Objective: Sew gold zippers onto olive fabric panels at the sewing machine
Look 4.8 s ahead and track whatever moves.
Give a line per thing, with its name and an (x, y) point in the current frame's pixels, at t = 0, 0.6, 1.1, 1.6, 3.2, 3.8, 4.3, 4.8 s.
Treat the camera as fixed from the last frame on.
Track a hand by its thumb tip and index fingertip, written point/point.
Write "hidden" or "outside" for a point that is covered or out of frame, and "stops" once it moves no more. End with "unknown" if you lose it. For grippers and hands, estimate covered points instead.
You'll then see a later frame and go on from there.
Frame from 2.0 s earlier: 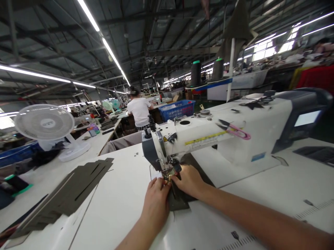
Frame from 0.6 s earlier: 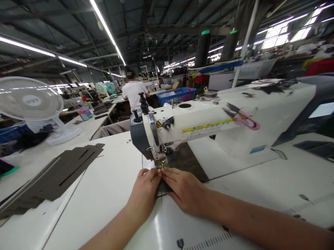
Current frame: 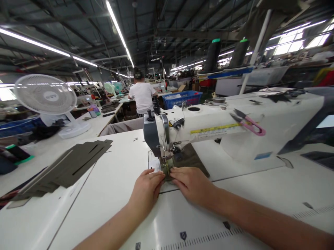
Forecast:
olive fabric panel with gold zipper and facing: (185, 161) (184, 159) (183, 158) (181, 159) (190, 163) (200, 180) stops
left hand: (161, 181)/(169, 179) (163, 174)/(168, 173) (161, 166)/(165, 169) (161, 168)/(165, 171) unknown
right hand: (174, 181)/(169, 178) (172, 174)/(167, 170) (172, 168)/(166, 170) (171, 168)/(167, 169) (177, 165)/(176, 169) unknown

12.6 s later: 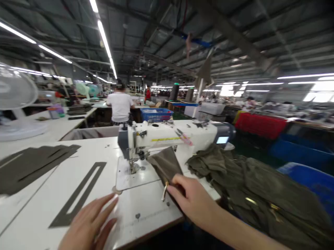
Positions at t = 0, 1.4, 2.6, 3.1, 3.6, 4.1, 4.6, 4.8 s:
olive fabric panel with gold zipper: (170, 174) (158, 194) (154, 197) (154, 193) (156, 201) (154, 200) (154, 197) (156, 200)
slotted olive zipper facing strip: (81, 193) (81, 193) (81, 193) (81, 193) (83, 193) (91, 229) (99, 220) (101, 219)
right hand: (172, 185)/(178, 196) (161, 171)/(166, 167) (132, 197)/(129, 195) (133, 211)/(126, 216) (139, 195)/(134, 182) (137, 234)/(136, 184) (139, 201)/(134, 184) (140, 201)/(135, 185)

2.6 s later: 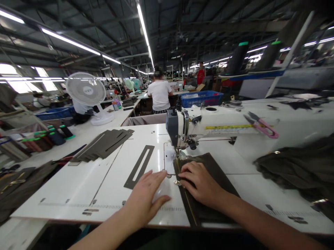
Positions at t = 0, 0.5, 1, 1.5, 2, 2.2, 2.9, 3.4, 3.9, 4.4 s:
olive fabric panel with gold zipper: (208, 187) (209, 184) (210, 192) (208, 190) (206, 186) (210, 190) (214, 189) (211, 182) (212, 184) (208, 178)
slotted olive zipper facing strip: (140, 167) (140, 167) (142, 165) (151, 194) (155, 189) (156, 189) (187, 188) (179, 178) (184, 184) (187, 180)
left hand: (169, 196)/(169, 171) (191, 210)/(181, 164) (152, 186)/(151, 165) (151, 230)/(156, 189) (142, 179)/(152, 171) (147, 172)/(155, 168) (178, 174)/(184, 174) (175, 175)/(181, 167) (178, 174)/(186, 168) (180, 167)/(184, 164)
right hand: (182, 180)/(179, 177) (185, 194)/(178, 195) (189, 180)/(182, 166) (191, 216)/(185, 169) (189, 186)/(183, 168) (190, 185)/(184, 169) (195, 180)/(184, 165) (188, 175)/(183, 159) (192, 179)/(185, 164) (192, 175)/(181, 160)

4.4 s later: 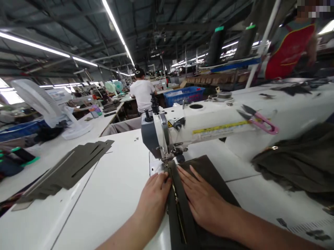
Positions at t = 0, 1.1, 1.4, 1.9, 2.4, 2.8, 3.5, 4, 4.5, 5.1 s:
olive fabric panel with gold zipper: (205, 198) (200, 190) (202, 191) (201, 189) (203, 187) (199, 177) (192, 169) stops
slotted olive zipper facing strip: (179, 205) (177, 198) (178, 200) (173, 196) (173, 189) (173, 181) (171, 175) (171, 175) (173, 172) (173, 173)
left hand: (168, 188)/(174, 182) (168, 180)/(173, 177) (168, 180)/(173, 177) (165, 183)/(170, 177) (169, 198)/(176, 188) (168, 189)/(174, 180) (162, 178)/(168, 178) (176, 200)/(178, 198) (171, 194)/(175, 200) (174, 203)/(174, 204)
right hand: (184, 196)/(169, 178) (183, 191)/(169, 173) (180, 189)/(169, 172) (179, 227)/(173, 223) (183, 223)/(176, 228) (179, 205)/(175, 212) (177, 172)/(173, 172) (173, 167)/(172, 174) (176, 160)/(176, 164) (179, 162)/(178, 163)

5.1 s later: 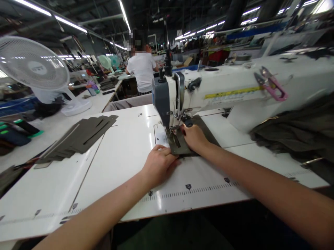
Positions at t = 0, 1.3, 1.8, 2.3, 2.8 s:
olive fabric panel with gold zipper: (194, 136) (195, 132) (192, 127) stops
slotted olive zipper facing strip: (177, 140) (175, 136) (174, 134) (172, 135) (171, 135)
left hand: (178, 160)/(177, 162) (173, 146)/(176, 146) (170, 142)/(174, 141) (171, 140)/(173, 143) (170, 140)/(171, 142)
right hand: (182, 132)/(180, 134) (181, 144)/(174, 149) (181, 137)/(176, 141) (178, 141)/(172, 138) (177, 139)/(172, 139)

